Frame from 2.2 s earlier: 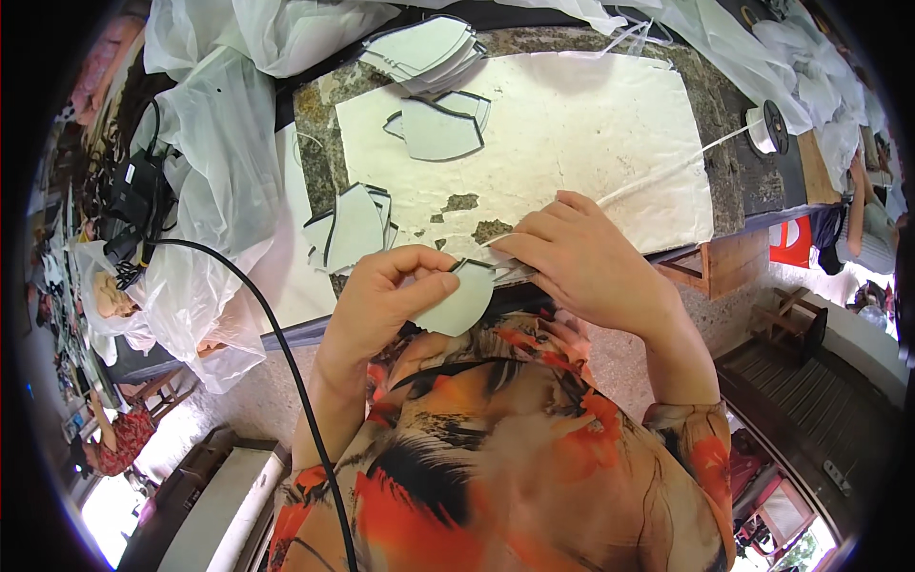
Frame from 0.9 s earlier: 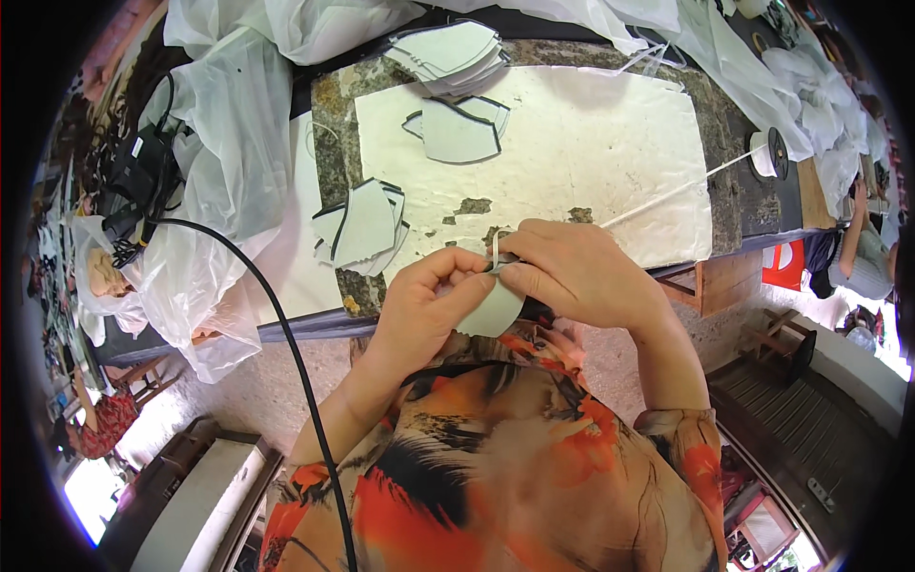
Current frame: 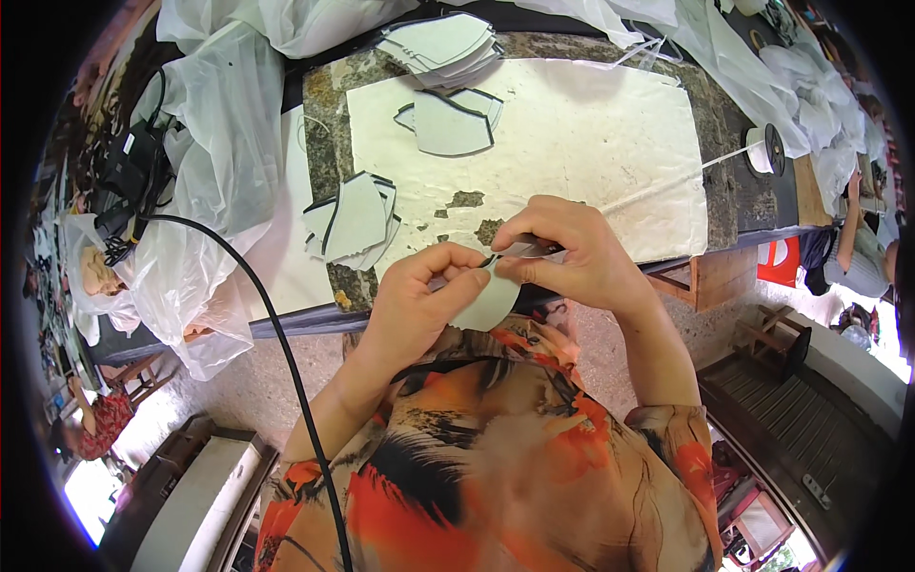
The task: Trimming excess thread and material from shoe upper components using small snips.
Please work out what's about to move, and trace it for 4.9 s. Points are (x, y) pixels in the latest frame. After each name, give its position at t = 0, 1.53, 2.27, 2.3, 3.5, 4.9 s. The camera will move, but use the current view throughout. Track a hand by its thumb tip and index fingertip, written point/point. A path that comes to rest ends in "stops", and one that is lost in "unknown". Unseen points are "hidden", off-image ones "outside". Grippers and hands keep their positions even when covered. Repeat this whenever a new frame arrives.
grey shoe upper piece with black edge: (485, 300) (490, 307) (493, 296) (492, 295) (386, 232) hidden
small black thread snips: (535, 249) (535, 254) (541, 247) (540, 246) (554, 230) (518, 294)
thin white tape strand: (665, 183) (660, 201) (666, 191) (666, 192) (668, 193) (668, 207)
left hand: (483, 276)/(484, 272) (480, 279)/(494, 281) (471, 271)/(474, 266) (465, 266)/(473, 264) (397, 251)/(340, 175) (440, 146)/(446, 111)
right hand: (507, 271)/(503, 241) (516, 263)/(520, 262) (517, 262)/(524, 259) (516, 260)/(524, 258) (526, 238)/(518, 239) (488, 299)/(478, 290)

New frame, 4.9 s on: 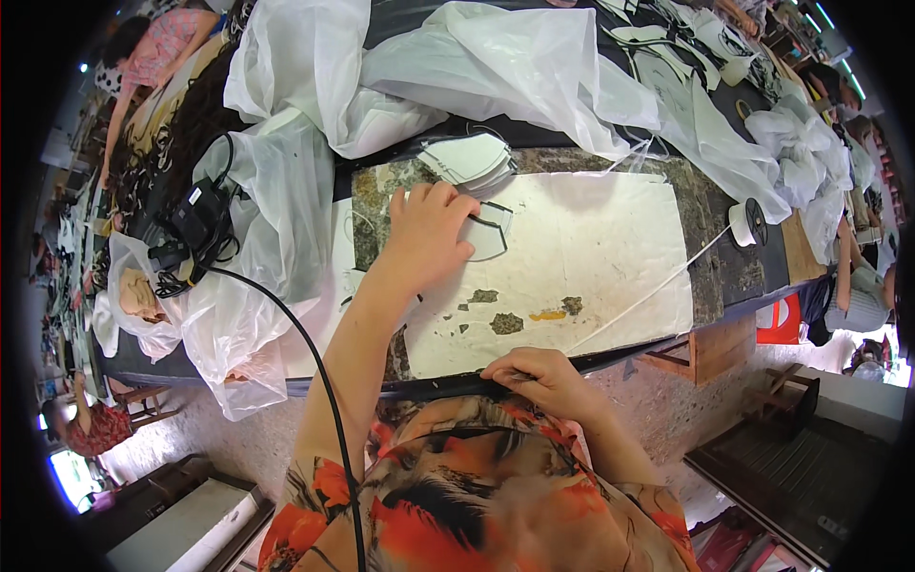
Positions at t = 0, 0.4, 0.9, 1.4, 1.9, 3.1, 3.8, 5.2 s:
grey shoe upper piece with black edge: (483, 237) (489, 238) (481, 244) (490, 318) (500, 316) (492, 339) (482, 341) (499, 348)
small black thread snips: (523, 375) (535, 358) (537, 351) (548, 374) (530, 388) (532, 333) (508, 326) (529, 319)
thin white tape strand: (650, 295) (643, 298) (643, 293) (653, 287) (642, 310) (661, 324) stops
left hand: (462, 248)/(468, 218) (468, 249)/(469, 214) (462, 252)/(461, 231) (484, 322)/(478, 301) (491, 362)/(485, 361) (484, 379)/(487, 343) (483, 384)/(489, 346) (489, 375)/(483, 330)
right hand: (498, 378)/(489, 370) (508, 363)/(498, 362) (511, 359)/(502, 359) (523, 377)/(510, 373) (503, 388)/(491, 379) (503, 340)/(508, 343) (493, 325)/(501, 324) (516, 319)/(527, 318)

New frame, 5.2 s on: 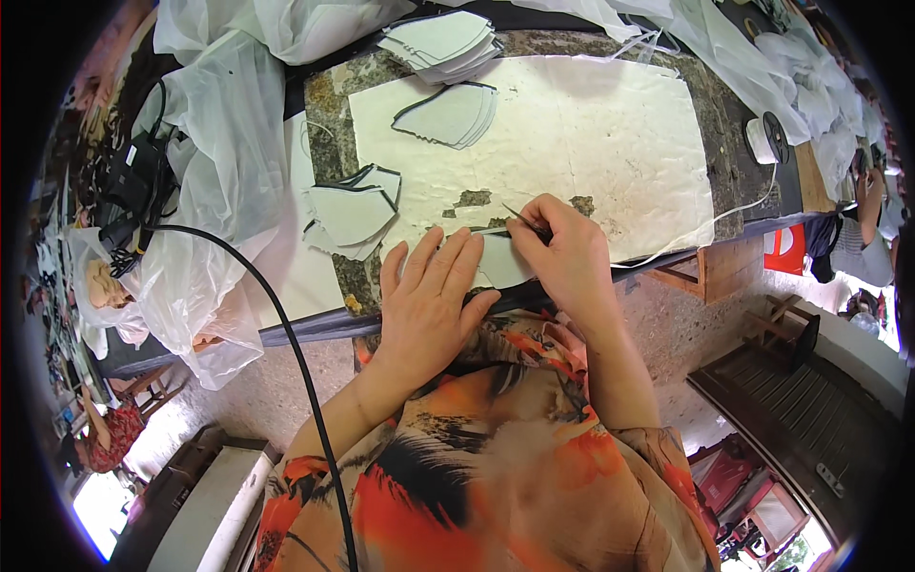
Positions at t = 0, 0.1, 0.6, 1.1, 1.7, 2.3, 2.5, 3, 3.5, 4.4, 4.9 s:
grey shoe upper piece with black edge: (497, 262) (497, 262) (497, 262) (501, 260) (508, 261) (512, 261) (510, 263) (504, 277) (479, 283) (471, 287) (485, 286)
small black thread snips: (530, 225) (530, 225) (534, 235) (540, 238) (556, 232) (556, 230) (564, 229) (539, 259) hidden hidden hidden
thin white tape strand: (686, 235) (686, 235) (689, 232) (692, 232) (702, 227) (706, 222) (707, 222) (704, 226) (707, 209) (690, 192) (692, 186)
left hand: (488, 294)/(477, 241) (489, 293)/(477, 240) (493, 286)/(478, 237) (492, 285)/(490, 243) (492, 283)/(513, 246) (490, 285)/(511, 245) (490, 285)/(489, 233) (498, 290)/(489, 239) (477, 257)/(473, 265) (460, 258)/(469, 253) (472, 269)/(474, 265)
right hand: (515, 225)/(529, 225) (516, 226)/(529, 226) (520, 237)/(531, 238) (532, 242)/(546, 242) (547, 238)/(555, 236) (543, 236)/(557, 226) (544, 246)/(556, 232) (532, 271)/(543, 255) (549, 265)/(531, 251) (536, 234)/(510, 194) (541, 245)/(512, 211)

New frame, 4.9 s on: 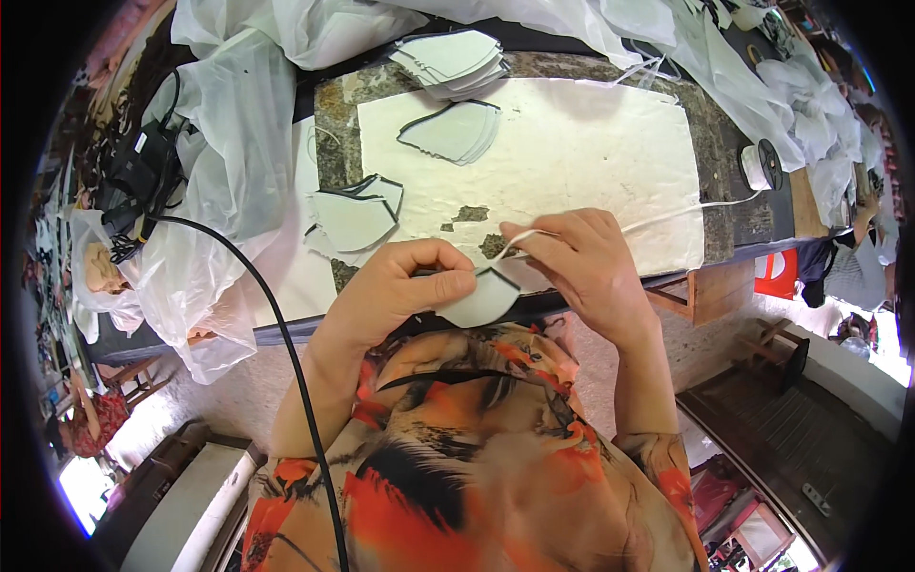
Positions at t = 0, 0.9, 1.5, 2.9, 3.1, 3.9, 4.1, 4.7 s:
grey shoe upper piece with black edge: (479, 299) (475, 313) (472, 302) (466, 300) (465, 302) (474, 314) (471, 305) (447, 306)
small black thread snips: hidden hidden hidden (532, 255) (530, 252) (528, 270) (527, 268) (500, 282)
thin white tape strand: (683, 210) (661, 212) (661, 215) (663, 213) (663, 211) (662, 214) (660, 212) (650, 217)
right hand: (535, 262)/(509, 228) (504, 267)/(490, 256) (503, 258)/(505, 270) (497, 272)/(503, 265) (494, 275)/(497, 258) (504, 279)/(504, 277) (502, 276)/(500, 276) (478, 299)/(488, 280)

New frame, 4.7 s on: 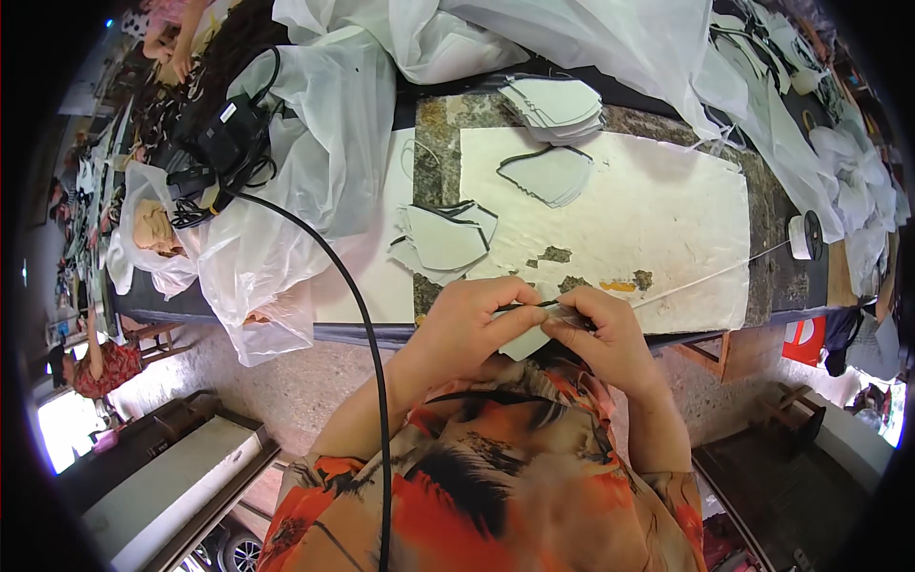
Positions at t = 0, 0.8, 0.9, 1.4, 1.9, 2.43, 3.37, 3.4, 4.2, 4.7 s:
grey shoe upper piece with black edge: (525, 333) (441, 232) stops
grey shoe upper piece with black edge: (545, 174) (545, 174) (545, 174) (545, 174) (562, 171) (565, 181) (577, 295) (576, 300) (549, 297) (547, 296)
small black thread snips: (569, 317) (553, 342) (551, 345) (567, 345) (584, 334) (578, 327) (665, 295) (660, 299) (575, 291) (574, 287)
thin white tape strand: (708, 277) (708, 270) (710, 271) (715, 272) (715, 278) (717, 283) (735, 263) (734, 263) (717, 268) (716, 267)
left hand: (537, 315)/(532, 307) (523, 272)/(522, 242) (545, 301)/(546, 285) (546, 306)/(548, 310) (556, 211)/(551, 167) (550, 185)/(540, 182) (553, 333)/(565, 312) (553, 336)/(566, 315) (540, 337)/(552, 312) (538, 335)/(551, 313)
right hand: (547, 331)/(557, 314) (551, 334)/(534, 316) (551, 338)/(534, 323) (560, 345)/(541, 328) (545, 339)/(546, 333) (542, 338)/(541, 336) (635, 290)/(633, 294) (630, 295)/(627, 298) (558, 287)/(567, 288) (560, 286)/(569, 285)

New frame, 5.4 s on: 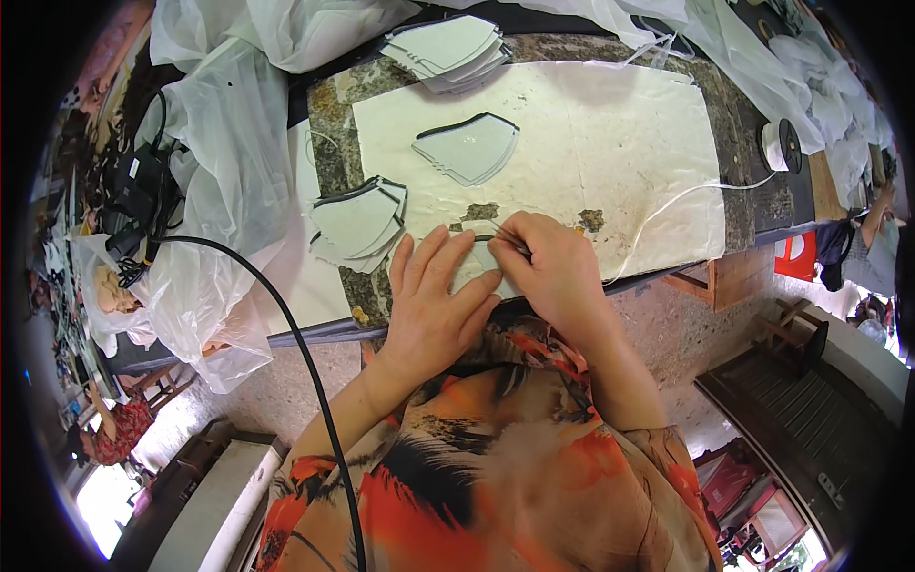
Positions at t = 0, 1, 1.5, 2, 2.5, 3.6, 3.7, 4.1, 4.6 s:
grey shoe upper piece with black edge: (483, 266) (499, 269) (503, 268) (509, 269) (511, 270) (526, 267) stops
small black thread snips: (513, 240) (530, 227) (529, 231) (544, 229) (543, 232) (568, 244) (570, 245) (575, 247) (566, 242)
thin white tape strand: (679, 194) (682, 187) (685, 187) (688, 188) (685, 184) (689, 177) stops
left hand: (488, 300)/(492, 278) (490, 298)/(493, 274) (499, 298)/(488, 247) (498, 289)/(489, 239) (495, 285)/(493, 247) (490, 296)/(517, 255) (489, 298)/(519, 255) (489, 293)/(536, 254) (485, 286)/(510, 246)
right hand: (498, 245)/(510, 242) (520, 238)/(530, 233) (524, 236)/(538, 235) (536, 237)/(551, 238) (533, 241)/(553, 240) (560, 254)/(566, 239) (563, 254)/(570, 240) (568, 254)/(576, 242) (555, 246)/(572, 240)

